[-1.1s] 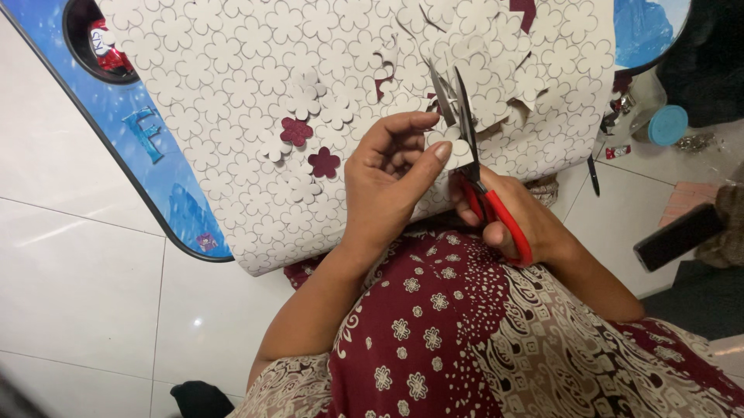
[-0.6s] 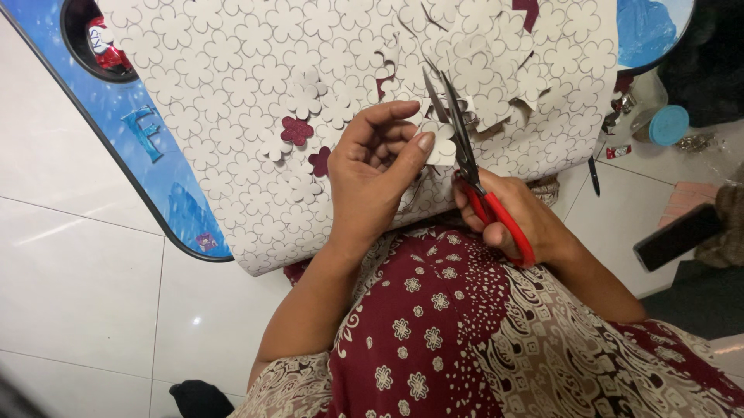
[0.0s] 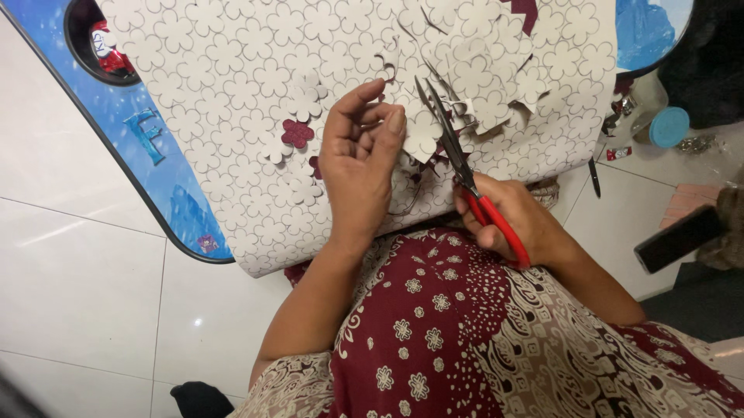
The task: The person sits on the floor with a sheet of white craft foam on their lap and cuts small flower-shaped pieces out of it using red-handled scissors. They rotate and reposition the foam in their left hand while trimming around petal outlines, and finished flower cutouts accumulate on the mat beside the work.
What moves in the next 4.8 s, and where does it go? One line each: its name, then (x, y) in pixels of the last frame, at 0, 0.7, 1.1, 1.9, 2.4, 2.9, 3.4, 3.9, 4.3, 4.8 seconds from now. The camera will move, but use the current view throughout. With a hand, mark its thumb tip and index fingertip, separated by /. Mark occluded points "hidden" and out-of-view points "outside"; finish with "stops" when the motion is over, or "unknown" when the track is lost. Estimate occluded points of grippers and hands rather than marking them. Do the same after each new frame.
small white foam flower piece: (421, 132) (436, 133) (435, 132) (423, 130) (426, 127) (455, 138) (448, 136) (450, 143) (445, 142) (428, 135)
left hand: (403, 121)/(381, 86) (447, 145)/(424, 101) (444, 144)/(420, 97) (422, 132)/(399, 91) (425, 133)/(403, 96) (456, 147)/(449, 147) (453, 140)/(448, 130) (455, 148)/(452, 126) (448, 148)/(441, 123) (430, 135)/(420, 110)
right hand: (489, 239)/(469, 214) (494, 236)/(450, 188) (495, 236)/(460, 197) (489, 240)/(473, 212) (490, 240)/(462, 208) (498, 233)/(451, 192) (489, 231)/(455, 191) (495, 233)/(451, 181) (497, 233)/(458, 194) (493, 236)/(467, 208)

